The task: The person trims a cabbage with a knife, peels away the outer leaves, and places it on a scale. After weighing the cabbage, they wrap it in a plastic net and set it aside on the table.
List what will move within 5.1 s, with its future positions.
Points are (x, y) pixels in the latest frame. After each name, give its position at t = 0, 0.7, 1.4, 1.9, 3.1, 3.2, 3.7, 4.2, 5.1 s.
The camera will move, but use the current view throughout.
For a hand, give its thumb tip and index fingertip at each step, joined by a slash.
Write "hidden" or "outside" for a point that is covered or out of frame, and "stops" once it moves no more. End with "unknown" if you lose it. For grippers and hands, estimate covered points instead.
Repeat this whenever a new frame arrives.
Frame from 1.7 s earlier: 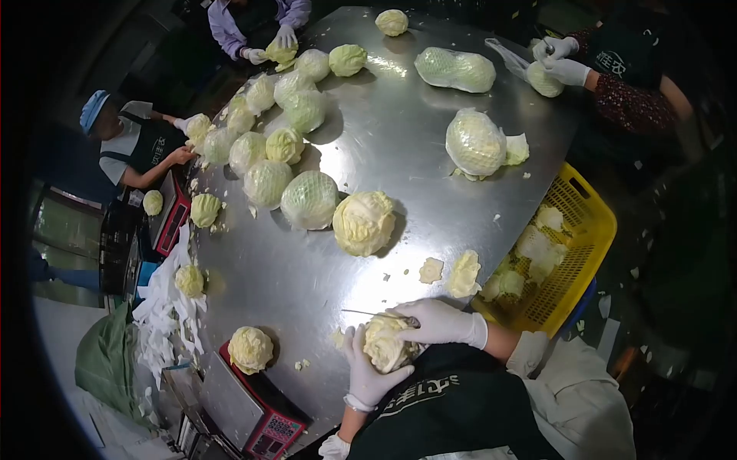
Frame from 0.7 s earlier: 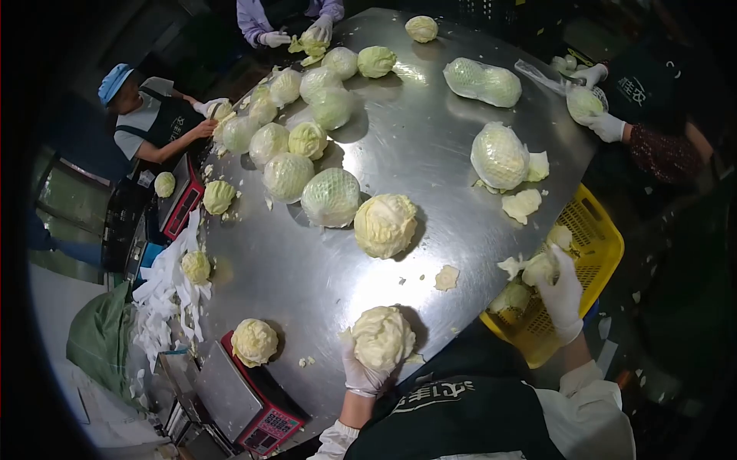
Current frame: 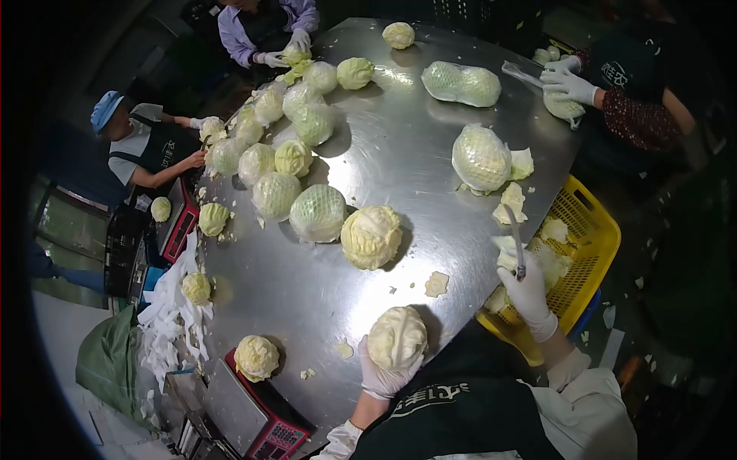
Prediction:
curved knife: (517, 244) (498, 296) (475, 308) (436, 311) (414, 314) (423, 317) hidden hidden hidden
small pale cabbage: (397, 338) (245, 311) (256, 293) stops
pale yellow cabbage: (371, 237) (371, 237) (394, 287) (418, 308) (414, 332) (416, 332) (372, 348) (389, 338) (394, 328)
left hand: (366, 332)/(401, 320) (274, 296)/(236, 287) (408, 307)/(373, 261) (436, 326)/(398, 289) (425, 338)/(387, 316) (427, 339)/(390, 316) (349, 360)/(361, 345) (385, 359)/(359, 339) (399, 346)/(372, 310)
right hand: (503, 267)/(508, 259) (497, 310)/(504, 295) (479, 325)/(482, 303) (458, 341)/(460, 324) (439, 338)/(437, 304) (442, 331)/(441, 300) (493, 295)/(491, 281) (419, 358)/(422, 305) (455, 298)/(455, 281)

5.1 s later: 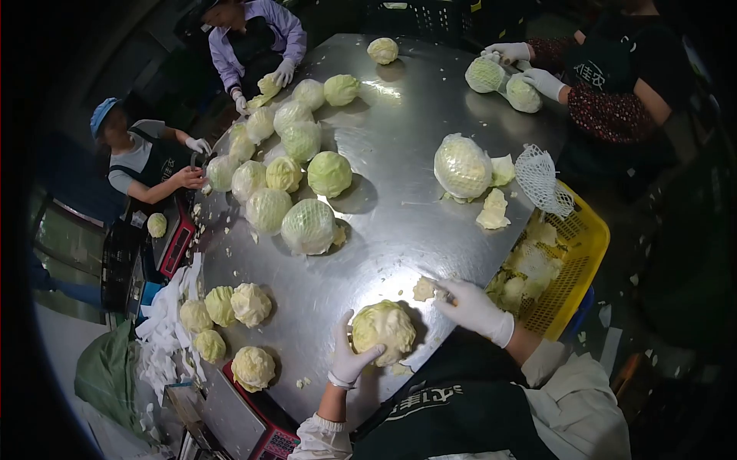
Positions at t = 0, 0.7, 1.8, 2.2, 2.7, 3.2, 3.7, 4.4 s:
curved knife: hidden (379, 310) (386, 322) (386, 310) (383, 316) (379, 322) (390, 313) (401, 273)
pale yellow cabbage: (383, 332) (383, 321) (375, 328) (379, 324) (374, 344) (388, 328) (393, 330) (399, 331)
left hand: (388, 349)/(361, 316) (399, 327)/(372, 306) (393, 334)/(356, 327) (400, 330)/(360, 322) (380, 360)/(355, 336) (411, 342)/(375, 314) (412, 347)/(377, 313) (412, 352)/(386, 316)
right hand: (440, 301)/(440, 285) (408, 315)/(400, 288) (410, 340)/(407, 306) (414, 312)/(409, 294) (460, 270)/(475, 237) (411, 332)/(401, 304) (409, 321)/(398, 305) (401, 302)/(398, 302)

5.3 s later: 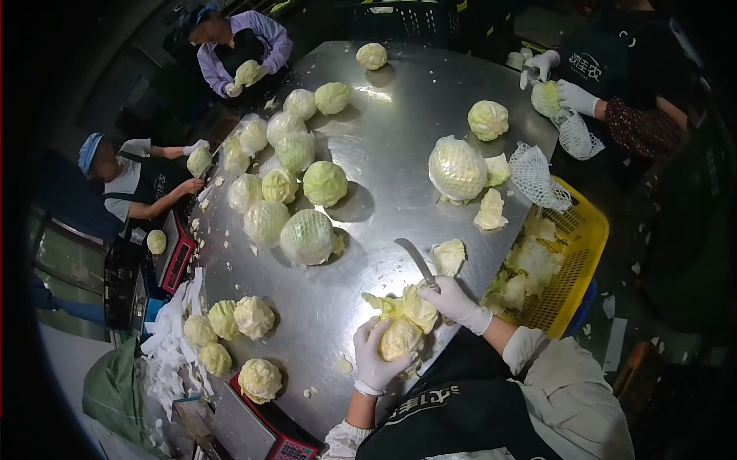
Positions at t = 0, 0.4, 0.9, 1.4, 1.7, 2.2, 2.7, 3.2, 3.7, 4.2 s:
curved knife: (419, 263) (407, 266) (393, 270) (371, 332) (364, 336) hidden hidden hidden (428, 291) hidden
pale yellow cabbage: (400, 339) (390, 342) (390, 357) (402, 360) (404, 358) (361, 369) (404, 346) (404, 348) stops
bunch of yellow-green cabbage leaves: (412, 306) (412, 307) (411, 309) (406, 293) (406, 293) (437, 302) (514, 280) hidden hidden hidden
left hand: (414, 354)/(388, 322) (410, 358)/(376, 330) (409, 379)/(374, 354) (426, 382)/(412, 359) (428, 381)/(416, 357) (379, 384)/(337, 367) (399, 350)/(379, 330) (410, 356)/(375, 329) (420, 370)/(385, 328) (410, 359)/(377, 327)
right hand: (420, 289)/(422, 294) (399, 336)/(396, 300) (408, 289)/(417, 281) (398, 347)/(396, 332) (401, 338)/(397, 327) (458, 283)/(460, 273) (430, 354)/(425, 313) (483, 284)/(480, 268) (439, 323)/(443, 321) (436, 349)/(431, 314)

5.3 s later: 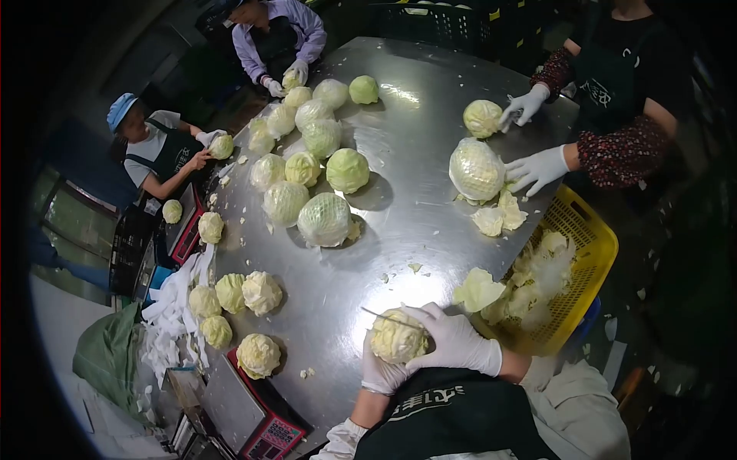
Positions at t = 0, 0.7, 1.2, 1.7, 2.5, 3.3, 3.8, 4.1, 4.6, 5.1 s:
curved knife: (394, 320) (408, 330) (409, 324) (404, 346) (416, 322) (494, 295) (407, 272) (413, 321) (423, 323) (410, 309)
pale yellow cabbage: (398, 336) (413, 334) (415, 333) (391, 316) (235, 325) stops
large green cabbage: (325, 220) (325, 220) (325, 220) (325, 220) (325, 220) (357, 258) (385, 296) (388, 328) (410, 327) (410, 323)
white foam net wrapper: (325, 220) (325, 220) (325, 220) (325, 220) (325, 220) (357, 258) (385, 296) (388, 328) (410, 327) (410, 323)
left hand: (376, 327)/(405, 318) (386, 327)/(411, 327) (391, 327)/(410, 327) (356, 322)/(375, 318) (241, 299)/(217, 300) (358, 276)/(332, 239) (370, 332)/(361, 303) (382, 333)/(362, 306) (421, 342)/(385, 311) (418, 331)/(387, 312)
right hand: (412, 361)/(408, 306) (416, 357)/(414, 323) (418, 344)/(411, 326) (402, 365)/(395, 358) (437, 358)/(435, 352) (489, 312)/(488, 313) (411, 314)/(416, 279) (431, 341)/(427, 323) (448, 345)/(448, 328) (441, 332)/(446, 325)

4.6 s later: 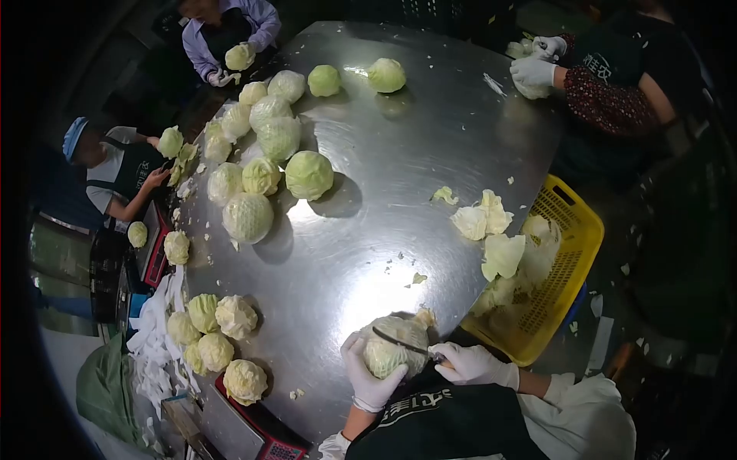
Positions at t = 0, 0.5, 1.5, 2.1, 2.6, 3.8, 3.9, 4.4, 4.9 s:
curved knife: (409, 346) (393, 334) (415, 326) (400, 318) (420, 304) (383, 302) (381, 302) (349, 319) (530, 232)
large green cabbage: (395, 347) (395, 343) (398, 340) (396, 344) (388, 346) (357, 372) (346, 372) (368, 376) (330, 361)
white foam net wrapper: (395, 347) (394, 342) (397, 341) (398, 343) (389, 343) (368, 368) (356, 370) (345, 395) (423, 343)
left hand: (410, 367)/(366, 338) (404, 355)/(369, 338) (404, 345)/(375, 330) (399, 341)/(373, 327) (393, 359)/(359, 334) (352, 396)/(328, 366) (344, 397)/(322, 370) (352, 387)/(358, 354) (323, 361)/(337, 333)
right hand: (439, 366)/(436, 348) (429, 356)/(434, 349) (444, 348)/(447, 340) (437, 340)/(440, 331) (435, 327)/(438, 319) (385, 329)/(389, 322) (373, 333)/(374, 329) (366, 357)/(353, 361) (532, 266)/(519, 264)

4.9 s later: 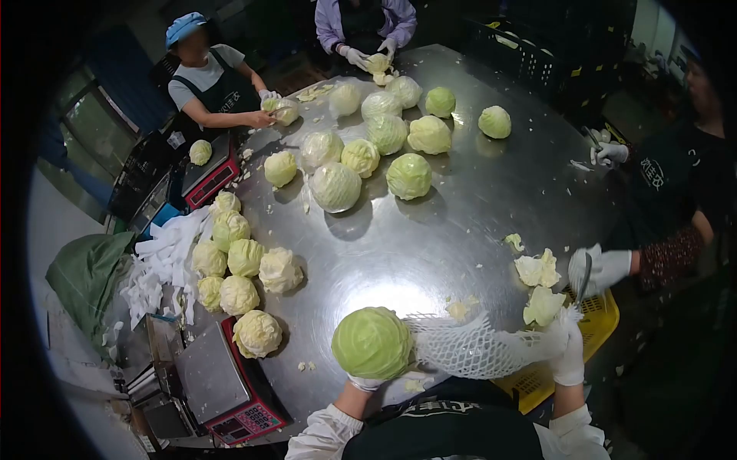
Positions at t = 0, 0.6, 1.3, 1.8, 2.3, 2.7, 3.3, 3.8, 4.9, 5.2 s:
curved knife: (583, 285) (526, 310) (449, 335) (496, 286) (449, 352) (456, 346) (466, 336) (460, 339) (476, 342) (441, 331)
large green cabbage: (372, 343) (423, 343) (442, 334) (434, 347) (452, 350) (458, 351) (445, 348) (456, 337) (429, 338) (429, 332)
white foam net wrapper: (478, 347) (553, 336) (566, 326) stops
left hand: (374, 339)/(394, 319) (431, 372)/(416, 313) (457, 354)/(425, 314) (440, 369)/(417, 333) (460, 372)/(436, 334) (461, 371)/(445, 329) (454, 367)/(422, 324) (458, 352)/(434, 315) (435, 355)/(407, 314) (431, 341)/(403, 316)
right hand: (576, 312)/(567, 308) (528, 348)/(543, 322) (469, 356)/(473, 327) (508, 304)/(506, 296) (468, 368)/(472, 331) (487, 347)/(480, 335) (486, 356)/(490, 325) (482, 358)/(483, 323) (477, 353)/(479, 326) (457, 357)/(463, 322)

